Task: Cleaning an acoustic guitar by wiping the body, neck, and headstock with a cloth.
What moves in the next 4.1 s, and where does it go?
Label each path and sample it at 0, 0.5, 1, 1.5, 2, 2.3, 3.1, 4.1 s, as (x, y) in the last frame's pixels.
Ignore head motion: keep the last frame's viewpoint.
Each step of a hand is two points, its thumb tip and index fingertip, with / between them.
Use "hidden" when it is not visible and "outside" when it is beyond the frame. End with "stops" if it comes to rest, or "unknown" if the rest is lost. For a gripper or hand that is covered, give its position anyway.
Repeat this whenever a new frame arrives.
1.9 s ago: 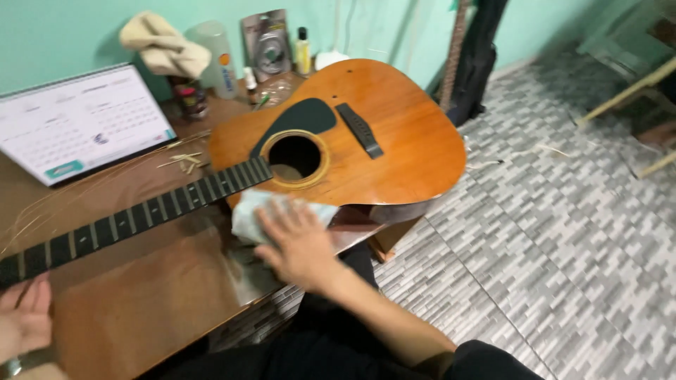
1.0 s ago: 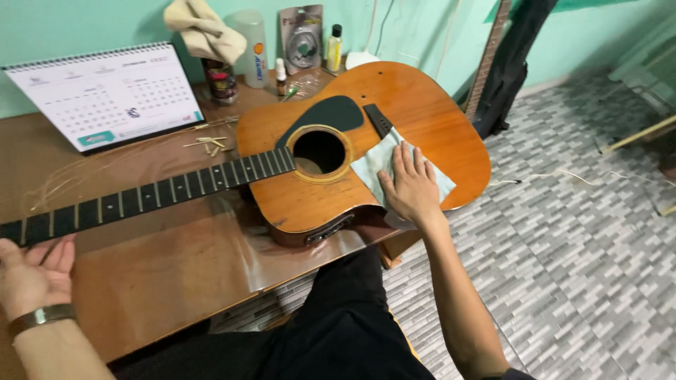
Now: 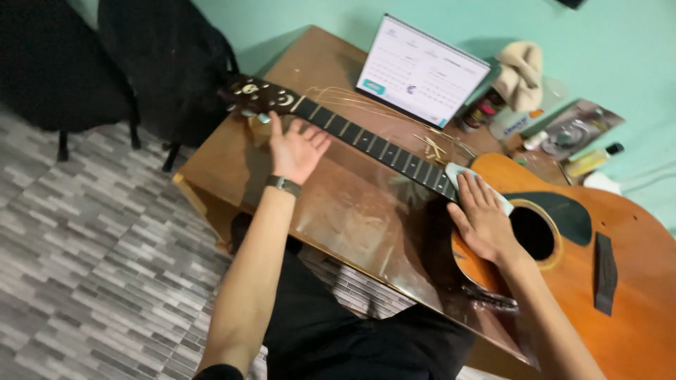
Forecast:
light blue cleaning cloth: (473, 188) (341, 125) (415, 160) (353, 130) (335, 117) (347, 128) (436, 187) (493, 186)
left hand: (271, 109)/(299, 125) (306, 132)/(310, 107) (301, 140)/(309, 100) (290, 127)/(295, 85) (292, 119)/(295, 81) (298, 127)/(307, 91) (321, 122)/(314, 101) (322, 122)/(315, 101)
right hand: (450, 208)/(460, 177) (302, 148)/(305, 114) (357, 172)/(395, 141) (306, 139)/(330, 110) (297, 128)/(305, 87) (302, 144)/(322, 104) (429, 181)/(459, 167) (469, 190)/(478, 174)

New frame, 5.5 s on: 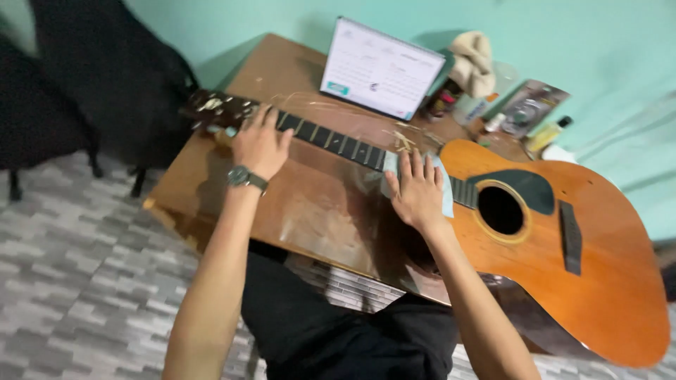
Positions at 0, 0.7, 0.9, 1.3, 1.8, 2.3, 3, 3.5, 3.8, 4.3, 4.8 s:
light blue cleaning cloth: (418, 179) (306, 130) (302, 129) (270, 120) (255, 129) (250, 131) (232, 118) (236, 96) (201, 95) (181, 106) (184, 99)
left hand: (291, 131)/(276, 109) (260, 138)/(255, 99) (258, 131)/(260, 106) (185, 108)/(178, 102) (191, 117)/(187, 105) (189, 123)/(186, 105) (189, 129)/(184, 109) (186, 128)/(181, 106) (187, 128)/(181, 108) (180, 121)/(169, 106) (163, 116)/(160, 103)
right hand: (388, 172)/(404, 154) (280, 154)/(262, 111) (264, 137)/(259, 103) (259, 139)/(236, 109) (252, 123)/(250, 119) (248, 114)/(244, 113) (227, 108)/(227, 108) (229, 78)/(228, 72) (204, 92)/(195, 93) (190, 105)/(190, 105) (198, 124)/(199, 124)

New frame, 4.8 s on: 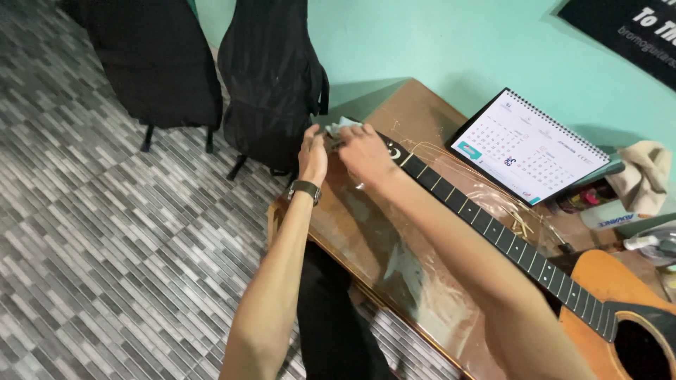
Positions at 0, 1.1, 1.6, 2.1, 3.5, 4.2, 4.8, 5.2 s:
light blue cleaning cloth: (342, 128) (366, 154) (345, 145) (338, 160) (384, 156) (378, 164) (395, 160) (412, 248)
left hand: (317, 136)/(315, 123) (309, 139)/(315, 128) (304, 139)/(311, 129) (314, 144)/(310, 133) (331, 142)/(318, 131) (330, 138)/(317, 129) (328, 145)/(315, 141) (378, 227)/(408, 233)
right hand: (344, 153)/(344, 152) (377, 170)/(378, 161) (348, 159)/(352, 146) (314, 140)/(320, 138) (393, 154)/(387, 149) (378, 180)/(399, 168) (400, 189)/(402, 184) (440, 240)/(428, 243)

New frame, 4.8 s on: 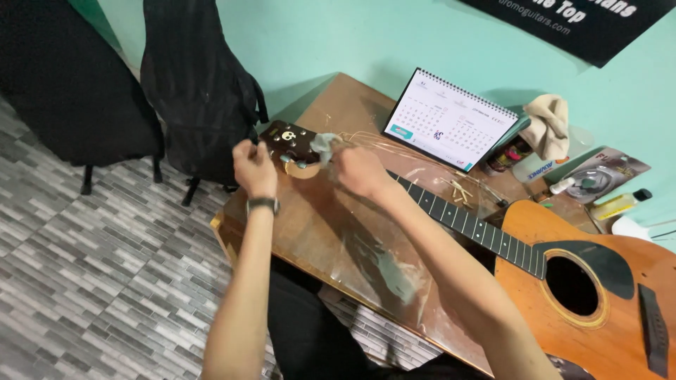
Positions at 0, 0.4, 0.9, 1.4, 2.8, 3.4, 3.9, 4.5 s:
light blue cleaning cloth: (325, 146) (356, 224) (331, 171) (350, 206) (334, 152) (463, 243) (447, 242) (430, 232)
left hand: (262, 144)/(249, 142) (320, 211)/(350, 210) (294, 156)/(316, 150) (288, 179)/(311, 171) (315, 134)/(331, 134) (461, 213)/(441, 218) (430, 228)/(440, 224) (422, 229)/(430, 222)
right hand: (336, 171)/(338, 167) (379, 210)/(372, 217) (464, 236)/(486, 223) (469, 259)/(495, 233) (486, 258)/(508, 235) (509, 330)/(542, 294) (508, 329)/(546, 297) (507, 330)/(547, 299)

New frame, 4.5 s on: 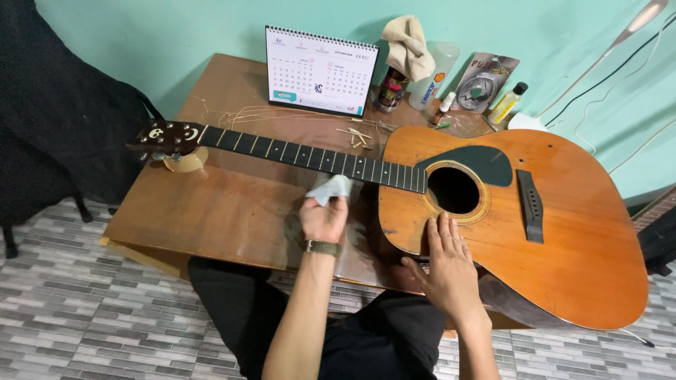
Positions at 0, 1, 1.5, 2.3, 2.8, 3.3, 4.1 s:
light blue cleaning cloth: (331, 190) (357, 194) (356, 201) (226, 155) (358, 175) (352, 192) (358, 187)
left hand: (322, 189)/(327, 181) (350, 197)/(359, 192) (354, 186)/(353, 184) (227, 154)/(223, 156) (362, 185)/(348, 193) (353, 201)/(362, 191) (368, 185)/(361, 179)

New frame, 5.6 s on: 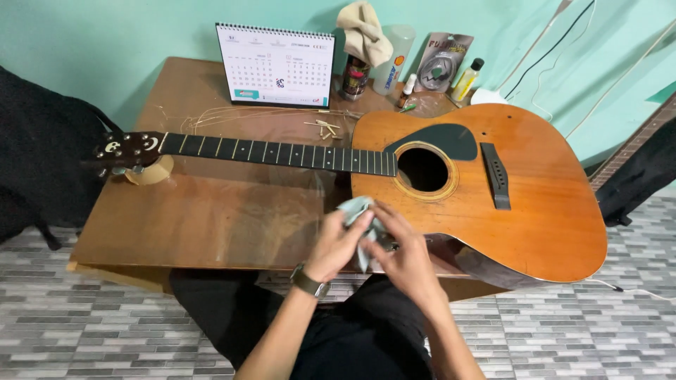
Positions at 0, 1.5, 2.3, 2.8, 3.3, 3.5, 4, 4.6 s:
light blue cleaning cloth: (360, 224) (345, 151) (334, 151) (364, 153) (336, 161) (345, 149) (380, 133) (469, 122)
left hand: (381, 207)/(378, 210) (254, 159)/(238, 139) (253, 161)/(237, 140) (252, 160)/(236, 140) (254, 163)/(237, 142) (256, 163)/(238, 140) (258, 167)/(241, 143) (262, 173)/(242, 144)
right hand: (359, 245)/(365, 208) (316, 169)/(329, 142) (296, 161)/(315, 137) (334, 167)/(349, 145) (314, 186)/(321, 157) (313, 170)/(331, 142) (363, 145)/(384, 132) (437, 125)/(481, 119)

